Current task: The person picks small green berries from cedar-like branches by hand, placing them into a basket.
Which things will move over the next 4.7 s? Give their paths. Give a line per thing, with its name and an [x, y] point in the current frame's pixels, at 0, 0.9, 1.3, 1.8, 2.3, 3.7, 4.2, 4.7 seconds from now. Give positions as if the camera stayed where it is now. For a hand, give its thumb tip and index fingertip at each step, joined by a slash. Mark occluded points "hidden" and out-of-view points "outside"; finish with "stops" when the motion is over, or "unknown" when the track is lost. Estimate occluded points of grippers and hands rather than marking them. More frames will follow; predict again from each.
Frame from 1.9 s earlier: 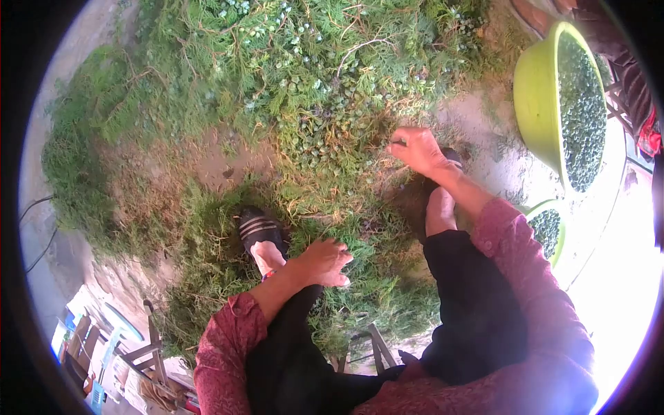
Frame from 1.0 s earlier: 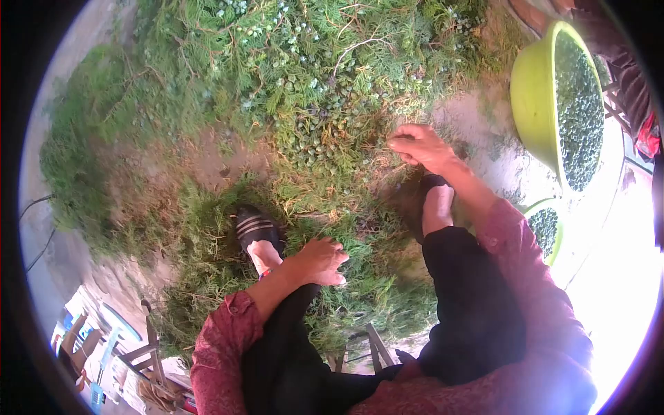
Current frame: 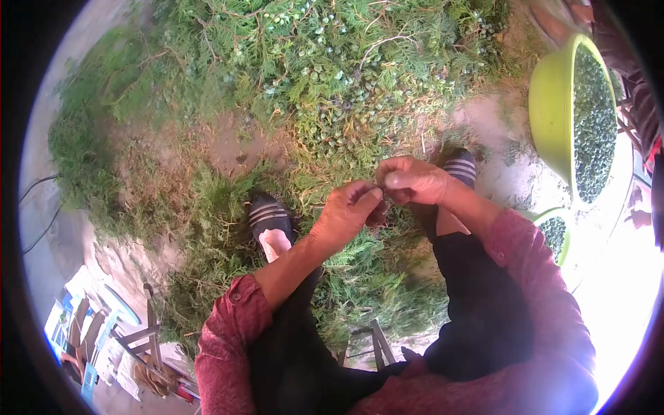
handful of green berries: [382, 186] [378, 198] [382, 194] [386, 189] [389, 185] [392, 197] [385, 206] [390, 159]
left hand: [381, 197]/[383, 198] [366, 200]/[369, 203] [347, 218]/[346, 220] [348, 218]/[347, 216] [361, 209]/[361, 201] [376, 204]/[370, 175] [367, 207]/[364, 203] [363, 248]/[361, 233]
right hand: [390, 178]/[385, 185] [372, 187]/[360, 187] [371, 205]/[378, 196] [378, 201]/[381, 202] [385, 198]/[384, 196] [383, 178]/[372, 192] [375, 189]/[367, 202] [387, 163]/[390, 154]

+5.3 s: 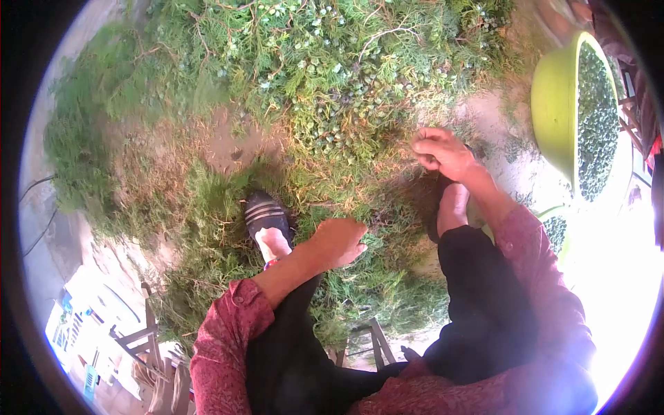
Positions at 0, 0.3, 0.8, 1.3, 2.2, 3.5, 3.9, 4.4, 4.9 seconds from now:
handful of green berries: [425, 158] [404, 139] [416, 165] [403, 161] [387, 161] hidden hidden hidden hidden
left hand: [364, 248]/[357, 236] [366, 248]/[359, 236] [364, 244]/[357, 232] [364, 245]/[355, 232] [363, 242]/[357, 228] [373, 255]/[371, 241] [368, 255]/[365, 242] [371, 257]/[367, 243] [369, 246]/[363, 233]
right hand: [417, 147]/[415, 149] [401, 143]/[403, 134] [401, 153]/[400, 158] [395, 171]/[397, 162] [385, 166]/[387, 161] [541, 244]/[546, 220] [377, 149]/[361, 124] [375, 127]/[376, 104] [387, 135]/[378, 133]

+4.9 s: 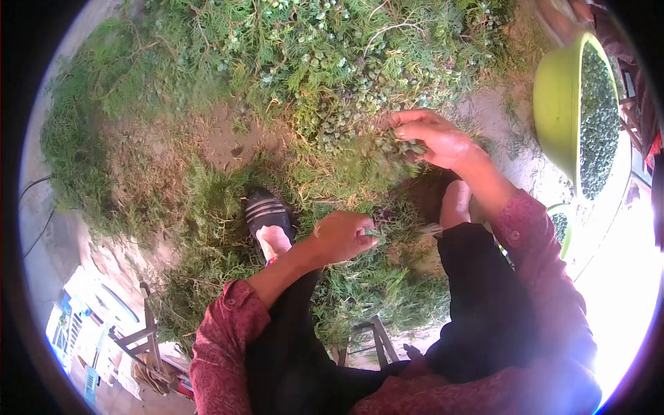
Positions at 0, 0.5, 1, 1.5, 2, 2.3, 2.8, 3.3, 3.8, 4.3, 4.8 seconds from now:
cedar sprig with green berries: [382, 156] [378, 146] [349, 138] [365, 146] [409, 154] hidden outside outside outside outside outside
left hand: [374, 244]/[367, 231] [355, 172]/[346, 156] [343, 163]/[340, 173] [348, 167]/[343, 174] [398, 203]/[387, 212] outside outside outside outside outside outside
right hand: [394, 131]/[384, 129] [400, 143]/[405, 152] [416, 156]/[404, 144] [421, 159]/[403, 144] [448, 166]/[419, 143] unknown

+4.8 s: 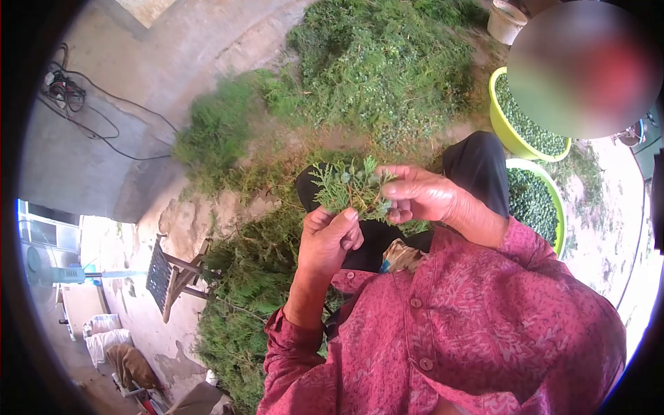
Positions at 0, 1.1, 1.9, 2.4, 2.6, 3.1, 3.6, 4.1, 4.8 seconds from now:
cedar sprig with green berries: [353, 189] [338, 198] [363, 202] [367, 210] [376, 209] [375, 214] [372, 225] [372, 229] [370, 217]
left hand: [352, 209]/[343, 226] [337, 218]/[328, 234] [359, 224]/[358, 228] [363, 236]/[364, 236] [366, 233]/[369, 234] [370, 236]/[372, 236] [359, 249]/[366, 243] [361, 251]/[368, 246] [361, 240]/[358, 239]
right hand: [382, 188]/[373, 182] [418, 181]/[412, 196] [399, 189]/[388, 189] [416, 186]/[412, 191] [406, 180]/[388, 188] [386, 216]/[372, 210] [408, 187]/[402, 200] [390, 196]/[386, 191] [397, 175]/[395, 177]

